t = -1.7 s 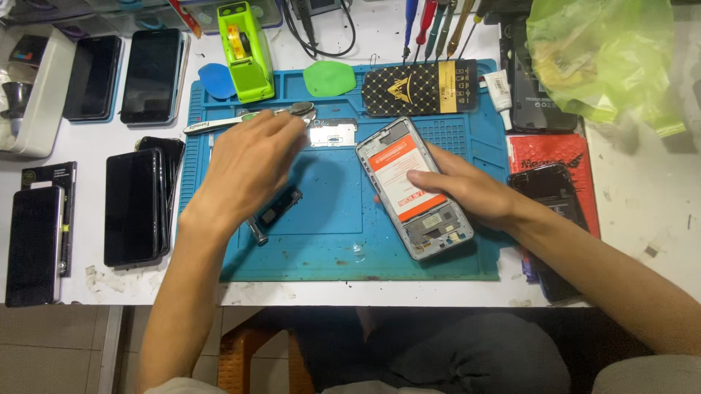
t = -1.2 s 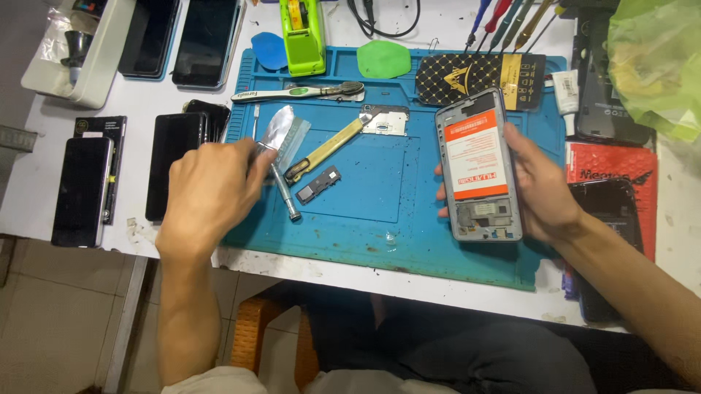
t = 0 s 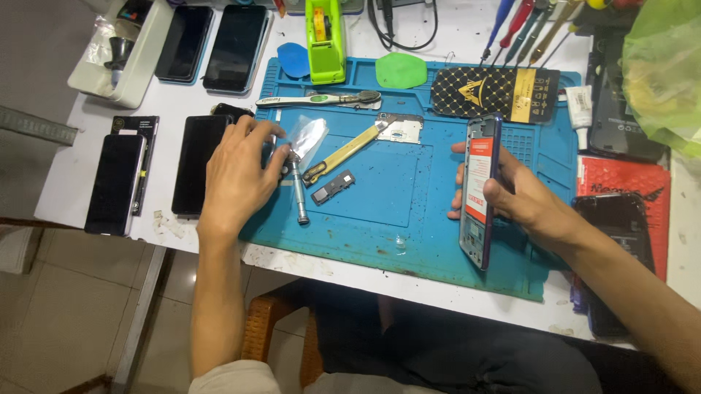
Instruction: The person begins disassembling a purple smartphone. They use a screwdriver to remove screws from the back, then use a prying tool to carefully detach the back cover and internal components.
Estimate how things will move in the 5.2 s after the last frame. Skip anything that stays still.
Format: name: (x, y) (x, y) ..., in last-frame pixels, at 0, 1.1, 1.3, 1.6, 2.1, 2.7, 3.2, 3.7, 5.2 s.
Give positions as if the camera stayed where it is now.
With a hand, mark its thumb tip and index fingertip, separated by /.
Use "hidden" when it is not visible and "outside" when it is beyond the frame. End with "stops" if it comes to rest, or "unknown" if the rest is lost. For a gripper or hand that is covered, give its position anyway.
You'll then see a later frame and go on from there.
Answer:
purple smartphone body with orange battery label: (479, 190) (500, 170) (492, 169) (493, 171) (493, 171) (491, 174) (487, 178) (490, 174) (486, 180)
dark purple phone back cover: (492, 190) (512, 175) (509, 178) hidden hidden hidden hidden hidden (493, 153)
flat metal pry blade with black handle: (300, 146) (405, 139) (455, 131) (443, 140) (429, 161) (424, 169) (424, 170) (429, 163) (430, 150)
left hand: (286, 147)/(280, 138) (401, 170)/(416, 155) (467, 136)/(453, 174) (441, 141)/(438, 164) (443, 159)/(442, 178) (444, 161)/(444, 183) (440, 158)/(443, 178) (441, 153)/(441, 169) (433, 142)/(438, 147)
right hand: (487, 186)/(455, 149) (501, 158)/(484, 127) (503, 158)/(469, 142) (525, 152)/(460, 162) (482, 164)/(476, 154) (482, 174)/(486, 154) (474, 177)/(481, 158) (482, 167)/(488, 150) (474, 183)/(473, 168)

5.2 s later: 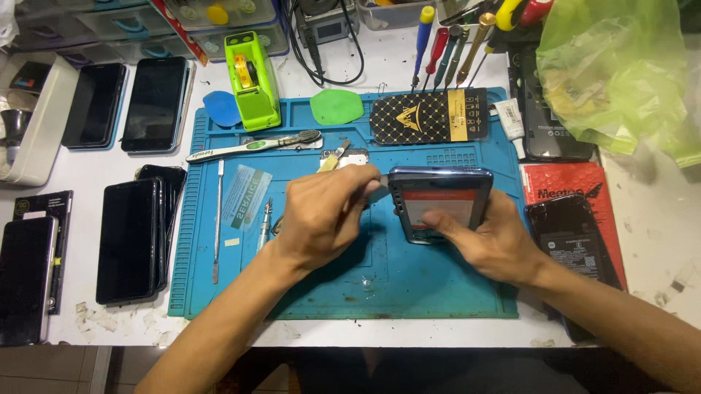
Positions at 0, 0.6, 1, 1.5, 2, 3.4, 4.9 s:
purple smartphone body with orange battery label: (439, 207) (456, 193) (459, 189) (457, 186) (459, 175) (459, 153) (460, 158)
dark purple phone back cover: (440, 178) (464, 151) (471, 148) (472, 150) hidden hidden hidden
flat metal pry blade with black handle: (376, 188) (401, 184) (394, 206) (387, 230) (374, 270) (385, 260) (400, 209)
left hand: (376, 180)/(383, 183) (392, 191)/(400, 195) (391, 206)/(402, 214) (375, 212)/(391, 215) (375, 227)/(384, 228) (390, 212)/(392, 235) (396, 206)/(401, 226)
right hand: (428, 212)/(424, 196) (439, 197)/(436, 183) (442, 188)/(438, 177) (441, 188)/(442, 173) (440, 174)/(433, 164) (439, 171)/(429, 156) (455, 162)/(442, 154)

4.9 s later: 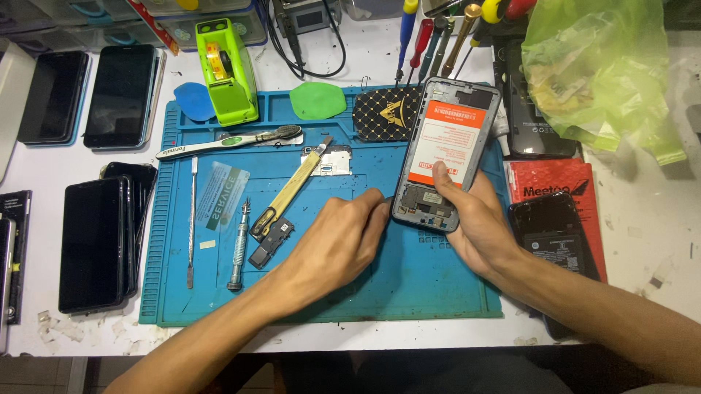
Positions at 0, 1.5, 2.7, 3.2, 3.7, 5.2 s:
purple smartphone body with orange battery label: (446, 154) (436, 158) (477, 181) (451, 220) (421, 217) (414, 232)
dark purple phone back cover: hidden hidden (491, 127) (457, 204) (421, 198) (411, 216)
flat metal pry blade with black handle: (384, 208) (372, 212) (372, 178) (375, 193) hidden hidden
left hand: (380, 205)/(385, 225) (380, 212)/(380, 239) (367, 184)/(369, 187) (337, 198)/(372, 185) (352, 190)/(344, 189) (326, 209)/(333, 214)
right hand: (441, 159)/(428, 150) (433, 160)/(422, 155) (553, 192)/(424, 167) (519, 256)/(423, 184) (484, 243)/(393, 196) (474, 250)/(382, 223)

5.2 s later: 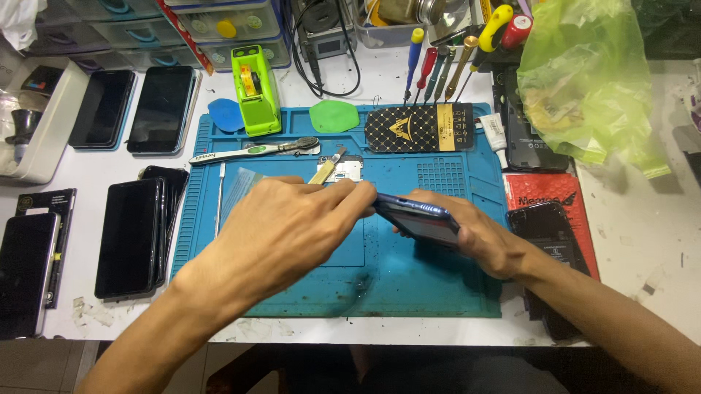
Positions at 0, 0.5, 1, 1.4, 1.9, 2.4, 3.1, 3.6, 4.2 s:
purple smartphone body with orange battery label: (418, 223) (416, 228) (414, 244) (412, 237) (414, 232) (414, 228) (417, 225) (423, 227) (412, 210)
dark purple phone back cover: (416, 209) (418, 222) (412, 242) (412, 234) (414, 227) (414, 222) (417, 217) (424, 223) (417, 208)
flat metal pry blade with black handle: hidden (369, 218) hidden hidden hidden (415, 233) hidden hidden hidden
left hand: (342, 204)/(349, 208) (346, 206)/(353, 208) (346, 226)/(353, 240) (378, 243)/(387, 249) (377, 226)/(386, 235) (386, 239)/(395, 225) (374, 215)/(403, 207) (370, 205)/(383, 210) (401, 188)/(373, 196)
right hand: (467, 231)/(390, 219) (466, 242)/(388, 223) (455, 260)/(378, 229) (457, 256)/(374, 220) (460, 244)/(376, 216) (460, 243)/(379, 214) (445, 232)/(385, 219) (442, 242)/(384, 220) (420, 226)/(392, 178)

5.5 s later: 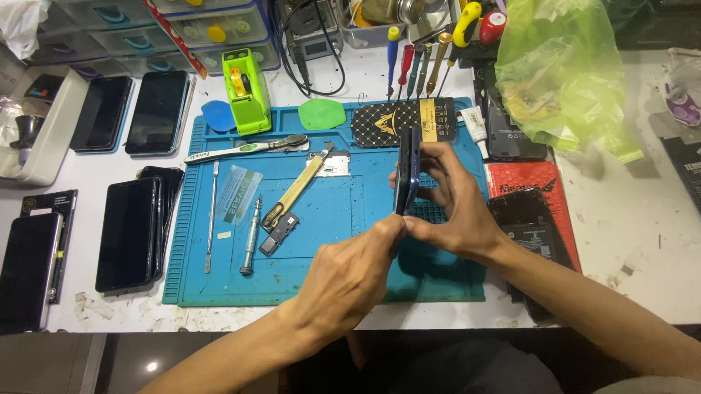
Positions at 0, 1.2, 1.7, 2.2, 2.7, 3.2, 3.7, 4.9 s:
purple smartphone body with orange battery label: (403, 175) (420, 169) (381, 150) (331, 128) (358, 201) (409, 160) (393, 181) (395, 181)
dark purple phone back cover: (414, 175) (431, 175) (427, 173) (413, 213) (423, 245) stops
flat metal pry blade with black handle: (395, 235) hidden (303, 232) stops
left hand: (385, 238)/(401, 227) (377, 210)/(369, 189) (364, 173)/(376, 171) (291, 102)/(313, 122) (324, 136)/(330, 166) (314, 141)/(319, 116) (261, 184)/(254, 192) (300, 148)/(310, 166)
right hand: (400, 220)/(410, 156) (422, 162)/(433, 133) (436, 148)/(412, 145) (414, 185)/(407, 140) (429, 175)/(385, 182) (411, 192)/(401, 159) (403, 229)/(389, 169) (395, 201)/(391, 167)

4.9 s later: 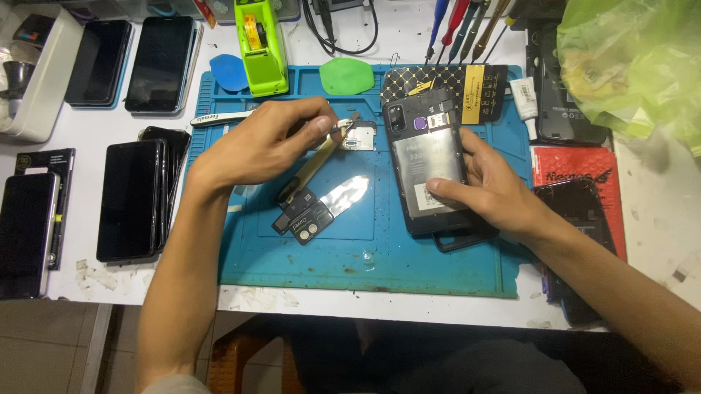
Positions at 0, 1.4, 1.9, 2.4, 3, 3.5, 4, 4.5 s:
purple smartphone body with orange battery label: (429, 162) (439, 179) stops
black Vivo smartphone: (130, 200) (130, 200) (133, 195) (135, 190) (313, 205) (424, 193) (436, 151) (446, 163)
left hand: (327, 117)/(335, 139) (292, 161)/(268, 161) (195, 108)/(160, 155) (163, 211)/(104, 178) (297, 221)/(319, 201) (360, 171)/(380, 163) (292, 180)/(272, 183) (279, 168)/(251, 154)
right hand: (430, 185)/(426, 146) (458, 166)/(472, 173) (447, 165)/(465, 170) (403, 255)/(389, 209) (413, 221)/(397, 188) (427, 188)/(394, 178) (473, 139)/(404, 146) (466, 182)/(410, 166)

